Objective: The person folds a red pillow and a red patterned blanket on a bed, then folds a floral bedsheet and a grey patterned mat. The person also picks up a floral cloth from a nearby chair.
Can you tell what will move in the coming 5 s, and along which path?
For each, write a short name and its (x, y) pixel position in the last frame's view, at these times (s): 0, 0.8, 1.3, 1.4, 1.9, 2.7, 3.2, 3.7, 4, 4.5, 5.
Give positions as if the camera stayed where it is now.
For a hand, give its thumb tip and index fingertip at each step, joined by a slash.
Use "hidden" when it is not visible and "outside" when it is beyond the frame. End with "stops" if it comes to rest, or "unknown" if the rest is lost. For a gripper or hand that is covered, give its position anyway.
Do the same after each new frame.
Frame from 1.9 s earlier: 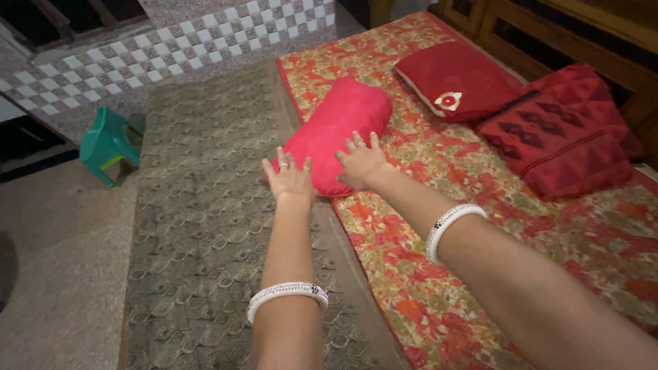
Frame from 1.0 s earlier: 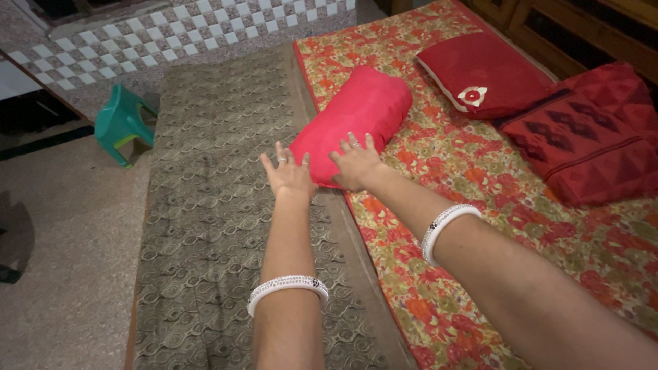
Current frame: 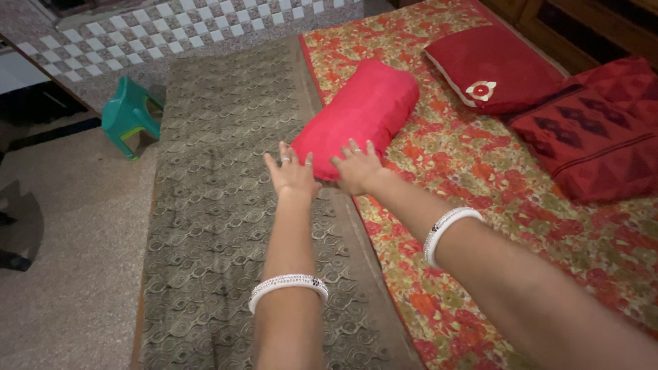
red pillow with white flower: (493, 68) (493, 68) (493, 68) (493, 68) (493, 68) (493, 68) (493, 68) (522, 131) (510, 182) (476, 195) (472, 204)
left hand: (320, 186)/(310, 151) (415, 171)/(409, 138) (525, 168)/(521, 131) (550, 153)/(552, 124) (574, 130)/(573, 100) (538, 125)/(534, 104) (540, 134)/(518, 113) (528, 147)/(499, 145) (480, 194)/(456, 186) (486, 174)/(459, 162) (473, 173)/(447, 165)
right hand: (331, 186)/(333, 157) (454, 164)/(454, 130) (614, 148)/(617, 111) (638, 149)/(642, 114) outside (590, 110)/(581, 98) (570, 120)/(593, 90) (560, 145)/(585, 137) (544, 200)/(566, 211) (502, 178)/(490, 159) (493, 182)/(483, 167)

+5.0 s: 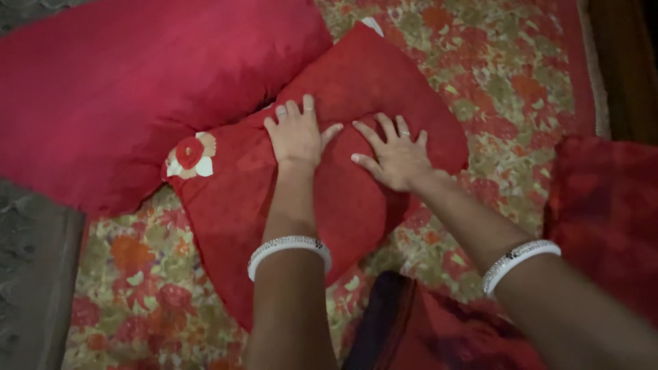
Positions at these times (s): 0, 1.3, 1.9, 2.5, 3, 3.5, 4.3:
red pillow with white flower: (319, 175) (303, 240) (312, 248) outside outside outside hidden
left hand: (339, 127)/(306, 96) (307, 153)/(245, 115) (310, 182)/(246, 112) outside unknown
right hand: (353, 160)/(359, 123) (354, 220)/(416, 159) (364, 224)/(423, 172) (145, 357)/(184, 206) outside outside outside

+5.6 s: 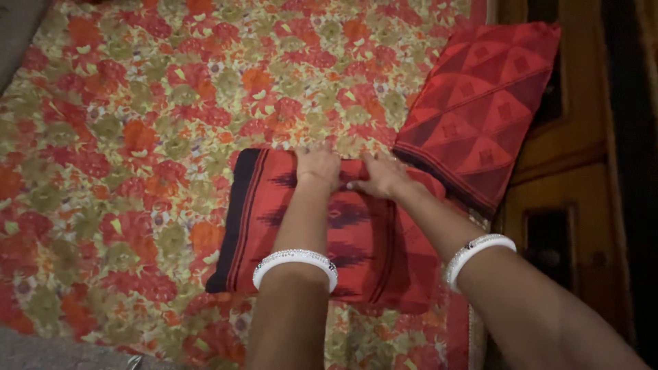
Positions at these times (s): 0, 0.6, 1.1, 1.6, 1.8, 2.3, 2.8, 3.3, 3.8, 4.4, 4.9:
red pillow with dark diamond pattern: (334, 228) (298, 239) outside outside outside outside hidden hidden hidden hidden hidden
red pillow with triangle pattern: (478, 113) (478, 113) (478, 113) (478, 113) (478, 113) (478, 113) (478, 113) (478, 113) (478, 113) (425, 175) (421, 148)
left hand: (336, 185)/(329, 157) (291, 210)/(282, 195) outside outside outside outside (79, 233)/(70, 200) (310, 110)/(311, 84) (401, 83)/(400, 54) (394, 113)/(395, 62) (379, 141)/(323, 88)
right hand: (349, 188)/(364, 154) (324, 187)/(310, 178) outside outside outside outside (107, 186)/(82, 135) (353, 101)/(360, 59) (425, 111)/(438, 49) (422, 107)/(441, 58) (413, 103)/(424, 49)

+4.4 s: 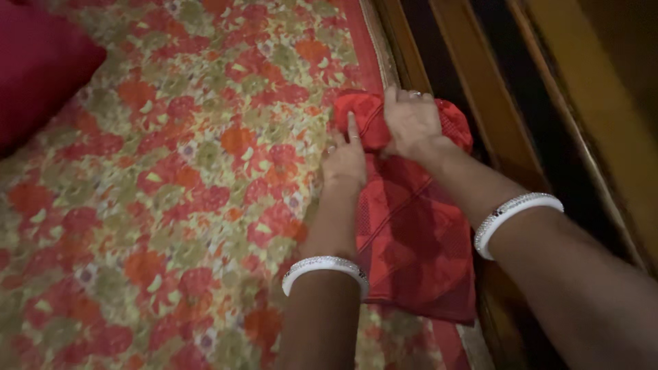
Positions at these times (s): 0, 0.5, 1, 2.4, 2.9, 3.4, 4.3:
red pillow with triangle pattern: (411, 211) (380, 254) outside outside outside outside hidden
left hand: (358, 164)/(345, 110) (334, 224)/(260, 175) outside outside outside outside outside
right hand: (384, 160)/(393, 102) (352, 200)/(352, 132) outside outside outside outside outside

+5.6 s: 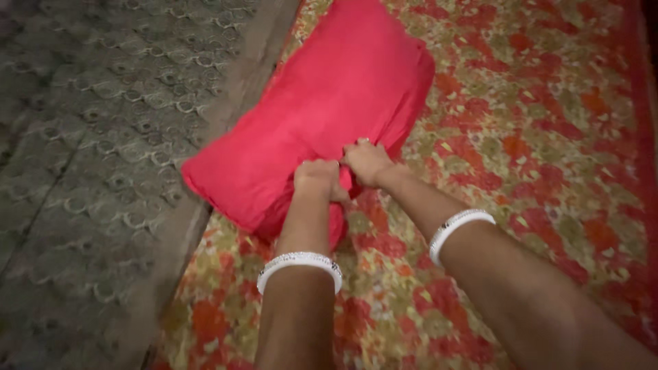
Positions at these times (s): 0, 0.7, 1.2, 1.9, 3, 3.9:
long pink pillow: (324, 123) (332, 152) (363, 106) (350, 123) hidden outside
left hand: (342, 204)/(330, 177) (342, 138)/(328, 106) (354, 115)/(310, 67) (338, 125)/(290, 96) outside outside
right hand: (358, 176)/(344, 168) (353, 133)/(349, 113) (375, 105)/(431, 70) (392, 117)/(404, 129) outside outside

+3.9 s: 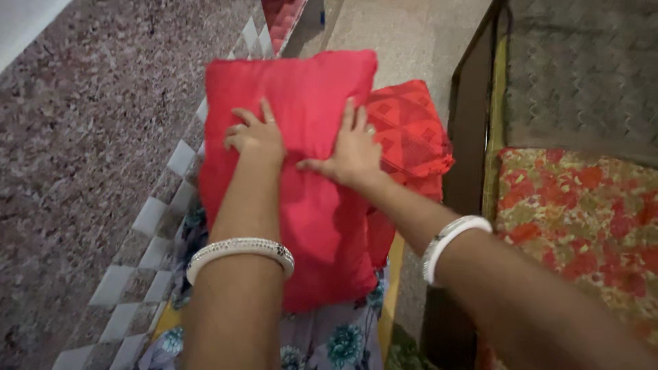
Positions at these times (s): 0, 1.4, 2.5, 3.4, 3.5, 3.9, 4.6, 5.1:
red and orange floral bedsheet: (586, 226) (586, 226) outside outside outside outside outside outside
left hand: (283, 150)/(258, 96) outside outside outside outside outside outside outside
right hand: (302, 171)/(356, 101) outside outside outside outside outside outside outside

